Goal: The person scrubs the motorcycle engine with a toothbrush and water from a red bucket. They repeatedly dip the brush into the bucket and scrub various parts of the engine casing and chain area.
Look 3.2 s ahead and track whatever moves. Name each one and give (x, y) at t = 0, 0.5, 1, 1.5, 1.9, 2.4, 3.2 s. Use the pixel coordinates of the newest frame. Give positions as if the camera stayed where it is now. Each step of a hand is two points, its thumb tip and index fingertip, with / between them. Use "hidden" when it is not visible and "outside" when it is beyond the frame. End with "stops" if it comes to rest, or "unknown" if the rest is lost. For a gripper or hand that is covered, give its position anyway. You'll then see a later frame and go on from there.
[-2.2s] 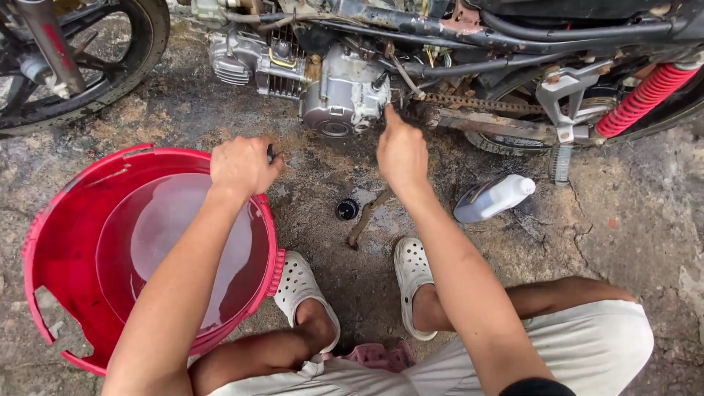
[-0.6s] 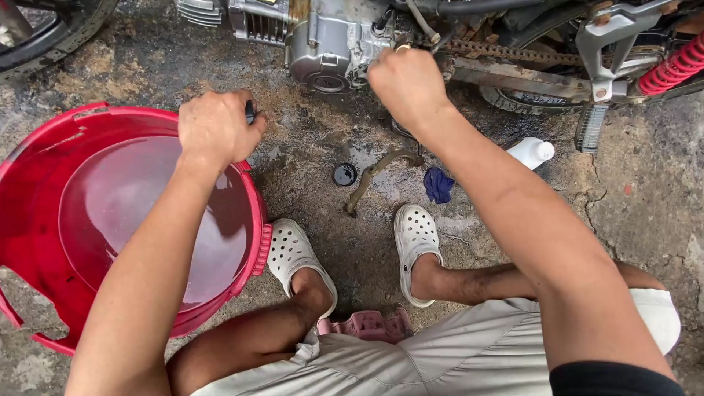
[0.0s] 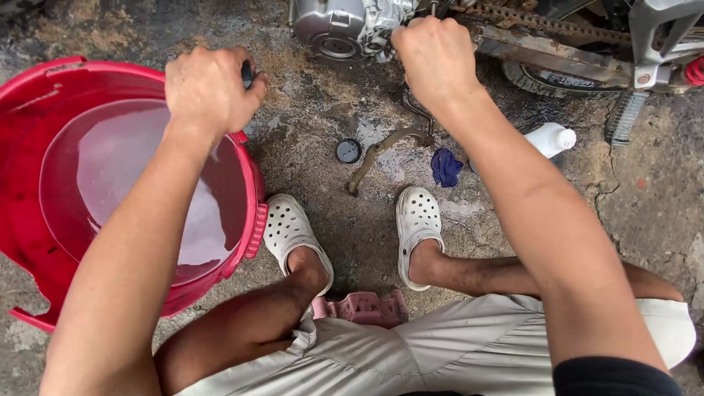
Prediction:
purple and white toothbrush: (434, 22) (441, 30) (411, 40) (403, 67) (418, 59) (418, 54) hidden
left hand: (257, 76)/(239, 78) (264, 70)/(240, 75) (260, 70)/(239, 74) (264, 66)/(244, 69) (267, 61)/(247, 65) (260, 64)/(244, 69) (256, 68)/(238, 70)
right hand: (437, 57)/(415, 52) (427, 63)/(411, 56) (427, 41)/(434, 44) (398, 66)/(401, 65) (419, 54)/(426, 52) (428, 57)/(427, 46) unknown

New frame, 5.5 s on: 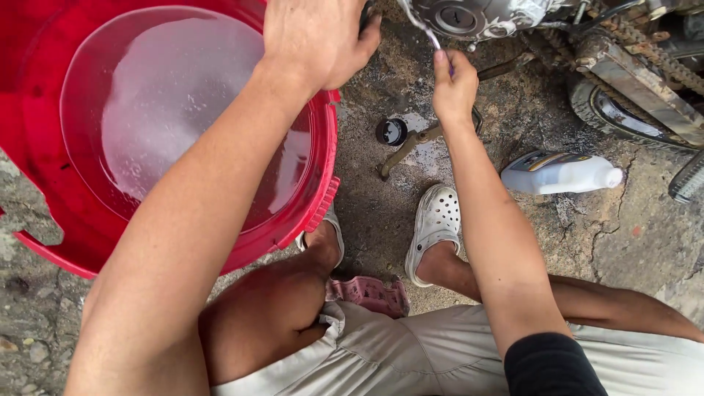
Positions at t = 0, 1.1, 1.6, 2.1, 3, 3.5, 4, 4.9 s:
purple and white toothbrush: (438, 49) (433, 127) (450, 54) (454, 55) (449, 48) (475, 75) (443, 58) (420, 27)
small black-handled tool: (364, 17) (363, 22) (356, 27) (355, 31) (359, 28) stops
left hand: (376, 15)/(357, 2) (373, 20)/(345, 29) (367, 27)/(339, 31) (365, 29)/(344, 33) (365, 39)/(346, 40) (367, 38)/(347, 42) (368, 40)/(351, 33) (366, 33)/(349, 32)
right hand: (437, 53)/(432, 61) (439, 137)/(436, 141) (450, 66)/(448, 64) (453, 63)/(452, 62) (451, 55)/(450, 58) (476, 87)/(471, 85) (445, 70)/(437, 70) (423, 37)/(409, 52)

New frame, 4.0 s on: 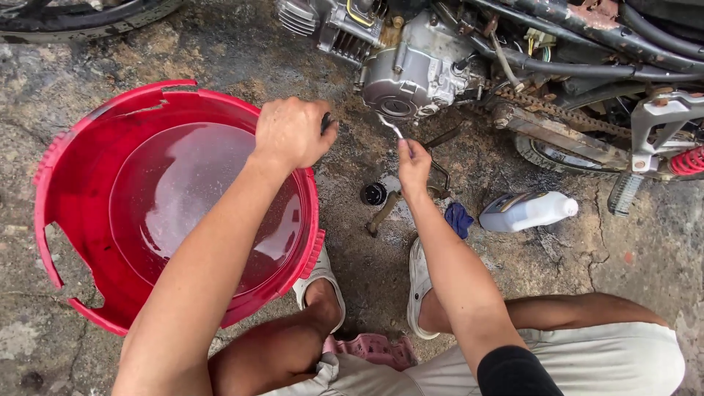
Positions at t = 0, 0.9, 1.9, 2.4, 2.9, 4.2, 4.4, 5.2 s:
purple and white toothbrush: (398, 133) (376, 115) (417, 59) (371, 78) (391, 76) (443, 100) (456, 101) (451, 65)
right hand: (402, 142)/(396, 142) (380, 122)/(372, 133) (408, 57)/(413, 52) (373, 86)/(372, 68) (389, 80)/(394, 66) (443, 95)/(470, 89) (457, 93)/(482, 93) (460, 53)/(487, 35)

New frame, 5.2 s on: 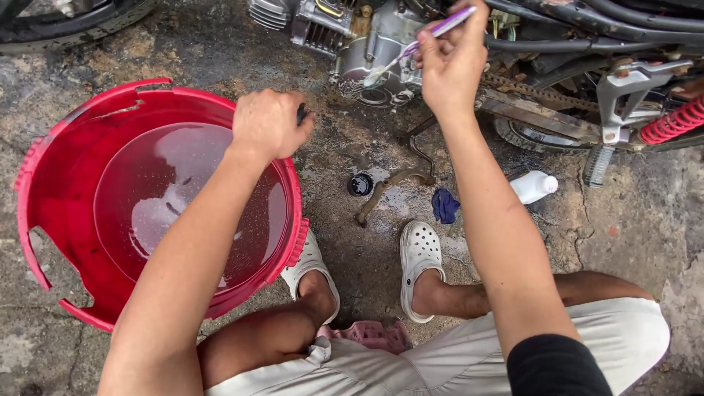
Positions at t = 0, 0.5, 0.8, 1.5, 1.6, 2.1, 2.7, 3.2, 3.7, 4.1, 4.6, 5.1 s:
purple and white toothbrush: (418, 45) (410, 29) (417, 24) (406, 64) (388, 83) (404, 89) (431, 79) (427, 120) (400, 166) (415, 176) (293, 192) (347, 163)
small black-handled tool: (301, 113) (302, 113) (302, 114) (300, 113) (301, 113) (300, 115) (298, 113) (223, 118) (182, 227) (367, 57) (180, 184) (205, 192)
left hand: (311, 115)/(293, 122) (312, 113)/(296, 121) (312, 114)/(294, 118) (309, 112)/(291, 121) (310, 113)/(293, 120) (308, 115)/(292, 122) (304, 119)/(294, 121) (249, 121)/(234, 120) (204, 210)/(207, 213) (392, 27)/(385, 36) (207, 181)/(197, 184) (221, 178)/(228, 188)
right hand: (425, 32)/(449, 12) (411, 26)/outside (420, 14)/outside (403, 72)/(411, 55) (403, 86)/(388, 75) (403, 90)/(408, 75) (435, 75)/(450, 67) (446, 109)/(461, 107) (411, 132)/(411, 129) (429, 146)/(427, 150) (291, 199)/(284, 186) (352, 166)/(345, 160)

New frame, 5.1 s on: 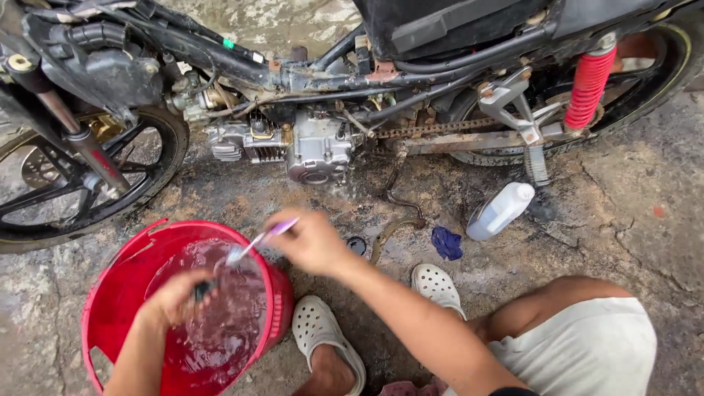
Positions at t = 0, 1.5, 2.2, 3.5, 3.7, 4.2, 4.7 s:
purple and white toothbrush: (262, 239) (327, 154) (324, 151) (354, 163) (349, 164) (316, 139) (340, 130)
small black-handled tool: (202, 289) (245, 208) stops
left hand: (213, 275)/(221, 282) (245, 217)/(246, 211) (250, 217)/(248, 215) stops
right hand: (264, 240)/(261, 237) (327, 162)/(325, 153) (323, 160)/(322, 149) (353, 165)/(353, 159) (346, 167)/(347, 162) (312, 137)/(319, 128) (338, 124)/(346, 121)

